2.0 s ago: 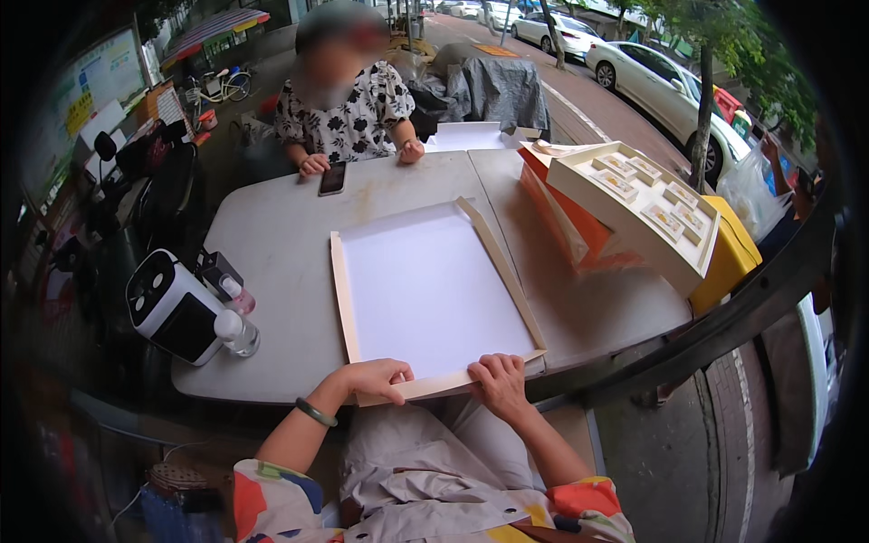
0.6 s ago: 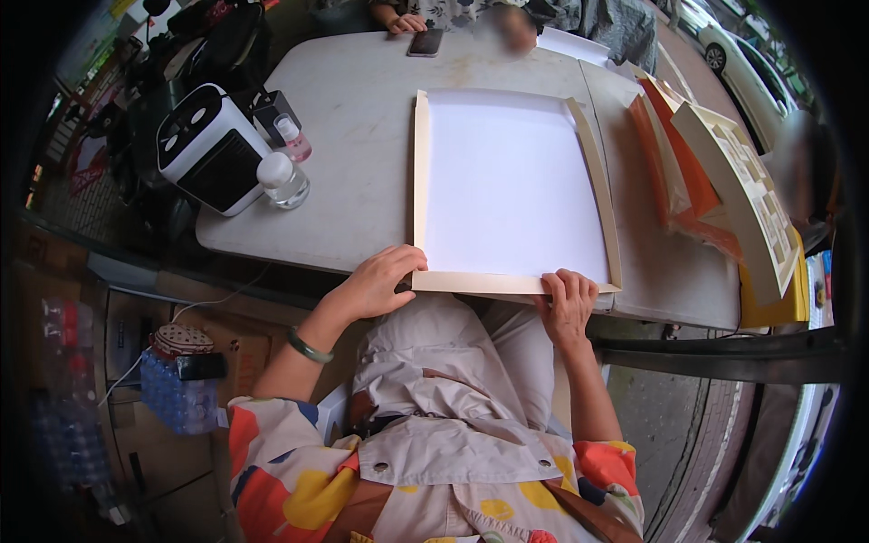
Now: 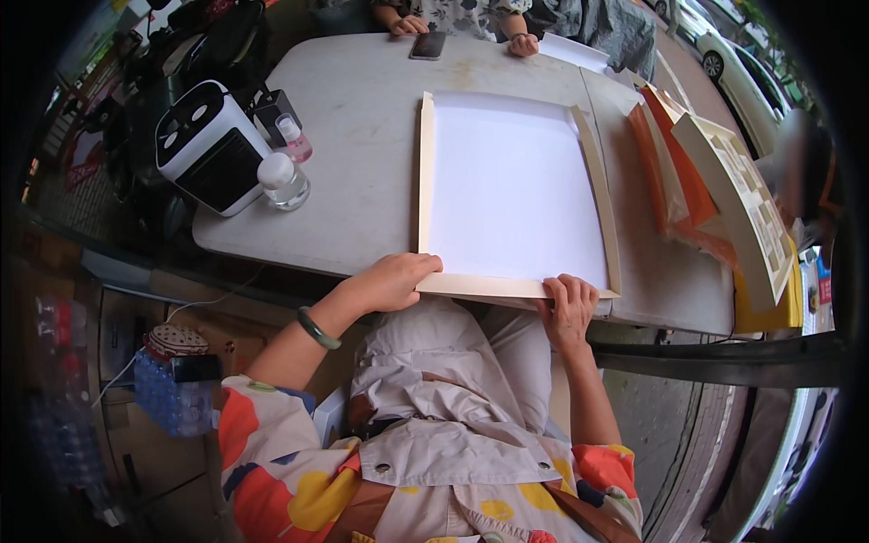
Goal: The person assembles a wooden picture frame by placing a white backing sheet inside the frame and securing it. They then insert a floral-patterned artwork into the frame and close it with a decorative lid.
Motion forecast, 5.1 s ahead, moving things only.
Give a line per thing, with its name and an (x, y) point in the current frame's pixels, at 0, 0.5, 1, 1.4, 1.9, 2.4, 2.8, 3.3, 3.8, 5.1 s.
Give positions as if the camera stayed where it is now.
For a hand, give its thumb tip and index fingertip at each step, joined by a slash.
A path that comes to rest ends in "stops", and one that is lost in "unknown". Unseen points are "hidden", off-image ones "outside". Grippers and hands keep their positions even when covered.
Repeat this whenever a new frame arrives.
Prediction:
shallow cream cardboard tray with white interior: (513, 190) (514, 194) (506, 200) (506, 201) (505, 201) (509, 201) (507, 202) (505, 201) (499, 203) (491, 201)
left hand: (414, 287)/(435, 271) (431, 242)/(432, 243) (438, 258)/(423, 259) (436, 260)/(419, 263) (429, 265)/(413, 266) (431, 266)/(419, 264) (429, 270)/(415, 266) (393, 285)/(408, 280) (397, 285)/(409, 284) (415, 302)/(420, 294)
right hand: (535, 298)/(547, 280) (534, 301)/(545, 281) (533, 303)/(547, 286) (533, 305)/(544, 286) (527, 301)/(540, 286) (529, 302)/(541, 288) (527, 301)/(539, 286) (527, 302)/(540, 288) (527, 303)/(540, 287) (476, 319)/(496, 296)

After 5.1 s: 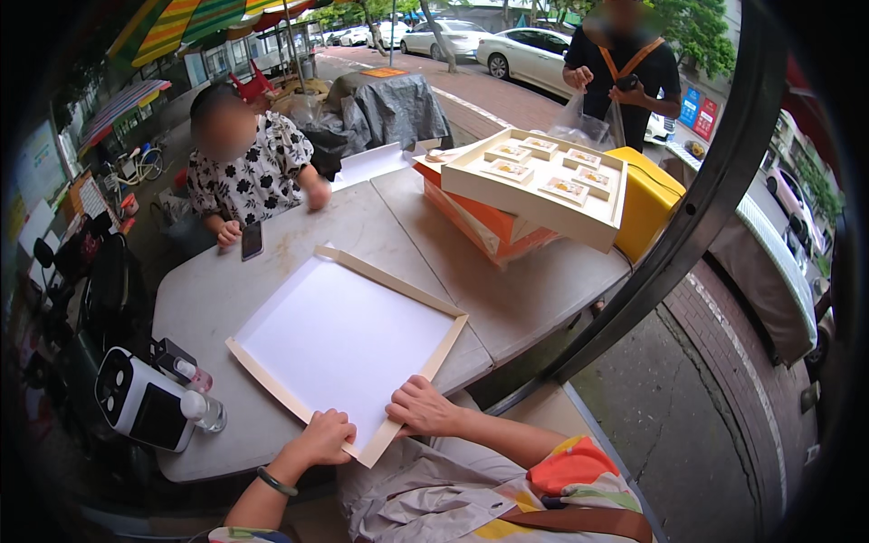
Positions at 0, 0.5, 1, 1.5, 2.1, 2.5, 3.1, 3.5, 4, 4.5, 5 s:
shallow cream cardboard tray with white interior: (348, 348) (342, 350) (339, 351) (341, 352) (338, 355) (337, 354) (339, 352) (342, 348) (350, 334) stops
left hand: (347, 452)/(346, 444) (349, 454)/(350, 449) (348, 455)/(351, 449) (353, 452)/(358, 449) (354, 453)/(354, 455) (358, 457)/(360, 451) (375, 458)/(362, 441) (369, 453)/(358, 439) (355, 438)/(348, 426) stops
right hand: (393, 437)/(394, 413) (396, 438)/(394, 413) (395, 438)/(393, 413) (404, 432)/(400, 409) (401, 428)/(398, 407) (400, 430)/(397, 408) (399, 430)/(390, 409) (381, 447)/(370, 430) (365, 434)/(363, 418) (363, 433)/(366, 421) (358, 431)/(364, 422)

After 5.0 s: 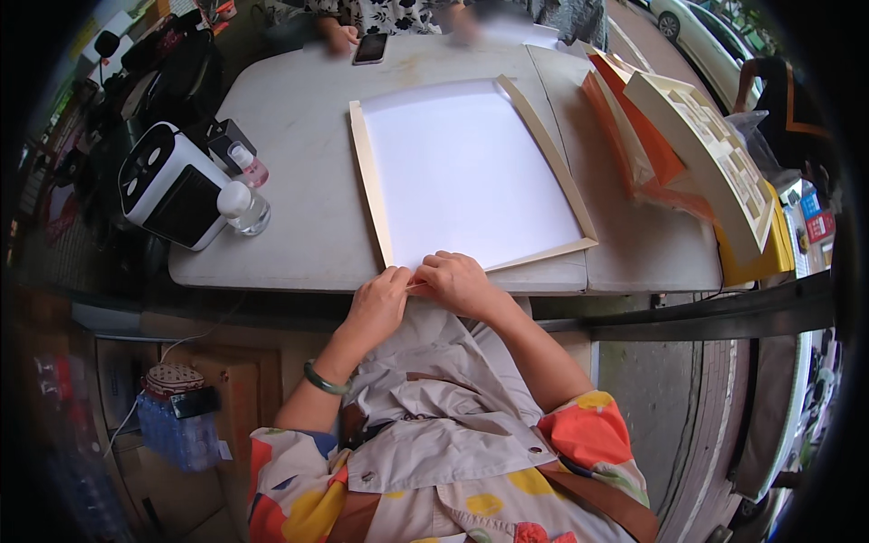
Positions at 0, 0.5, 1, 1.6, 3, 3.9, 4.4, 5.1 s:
shallow cream cardboard tray with white interior: (464, 178) (467, 180) (466, 181) (467, 176) (479, 181) stops
left hand: (405, 291)/(403, 282) (400, 289)/(397, 276) (388, 285)/(384, 272) (369, 272)/(373, 265) (411, 283)/(404, 277) stops
right hand: (414, 290)/(425, 282) (408, 291)/(417, 285) (492, 274)/(503, 268) (550, 264)/(558, 265) (513, 278)/(520, 277) (476, 284)/(482, 278) (463, 282)/(472, 280) (566, 279)/(569, 278)

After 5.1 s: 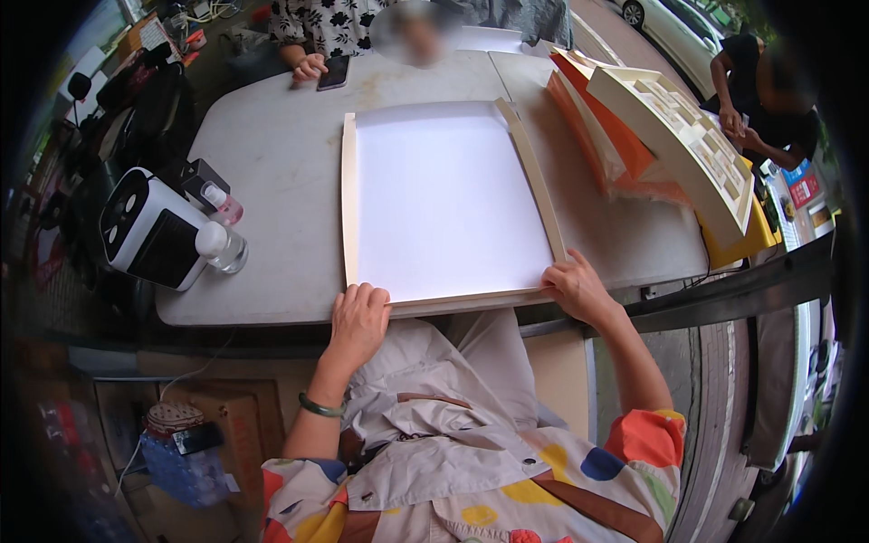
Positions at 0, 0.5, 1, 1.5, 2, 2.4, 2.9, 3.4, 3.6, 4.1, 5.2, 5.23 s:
shallow cream cardboard tray with white interior: (448, 202) (442, 197) (447, 201) (443, 198) (455, 208) (452, 202) (468, 210) (421, 222) (421, 221) stops
left hand: (388, 307)/(384, 301) (388, 304)/(387, 300) (388, 306)/(384, 300) (397, 305)/(391, 302) (373, 281)/(389, 261) (438, 291)/(436, 285) (364, 277)/(371, 272) (429, 334)/(420, 313) (417, 333)/(406, 316) (412, 334)/(405, 318) (403, 329)/(405, 314) (402, 328)/(405, 314)
right hand: (547, 285)/(550, 284) (406, 297)/(408, 294) (523, 285)/(527, 286) (525, 295)/(522, 274) (493, 325)/(486, 324) (516, 303)/(505, 284) (502, 301)/(486, 296) (467, 306)/(459, 298) (438, 316)/(434, 308) (431, 315)/(430, 308) (421, 315)/(426, 309) (420, 314)/(426, 309)

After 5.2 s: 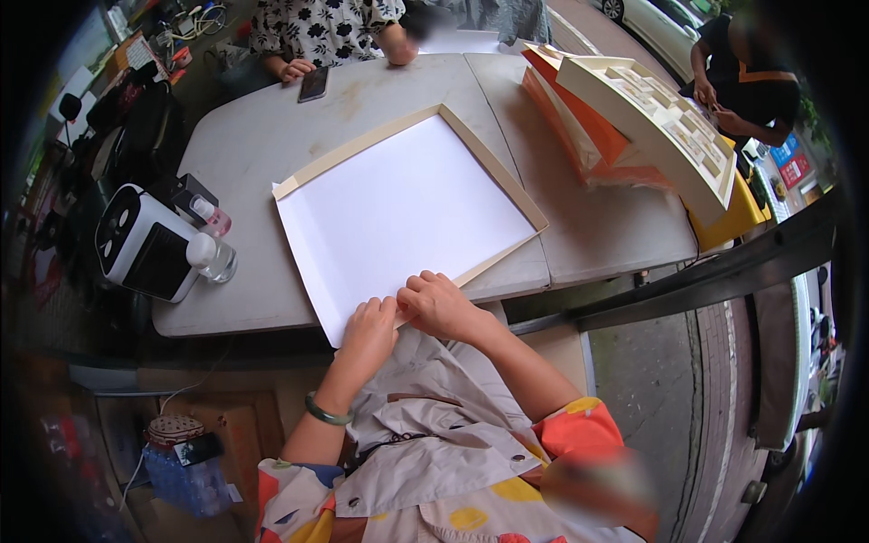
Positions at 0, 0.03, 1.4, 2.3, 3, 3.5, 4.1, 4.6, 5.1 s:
left hand: (390, 328)/(391, 313) (389, 327)/(390, 313) (393, 323)/(395, 318) (433, 317)/(432, 313) (435, 318)/(433, 310) (463, 294)/(461, 289) (473, 284)/(460, 275) (479, 283)/(457, 273) (427, 342)/(432, 328)
right hand: (406, 313)/(411, 307) (406, 312)/(411, 307) (545, 215)/(537, 209) (530, 185)/(528, 181) (550, 182)/(573, 156) unknown

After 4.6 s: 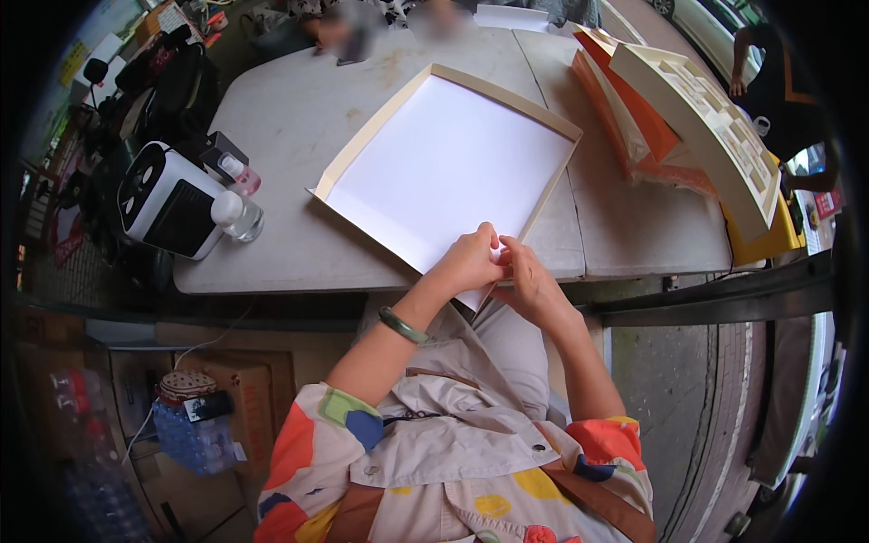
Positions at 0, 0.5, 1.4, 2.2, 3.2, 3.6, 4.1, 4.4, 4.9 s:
shallow cream cardboard tray with white interior: (447, 174) (444, 176) (446, 174) (443, 187) stops
left hand: (512, 266)/(490, 253) (452, 321)/(459, 307) (479, 257)/(462, 248) (316, 227)/(328, 220) (343, 220)/(342, 215) (342, 221)/(339, 213) (342, 221)/(339, 215) (342, 226)/(339, 221) (340, 232)/(339, 228)
right hand: (496, 293)/(498, 240) (498, 294)/(502, 279) (496, 292)/(490, 266) (534, 294)/(529, 277) (538, 292)/(535, 276) stops

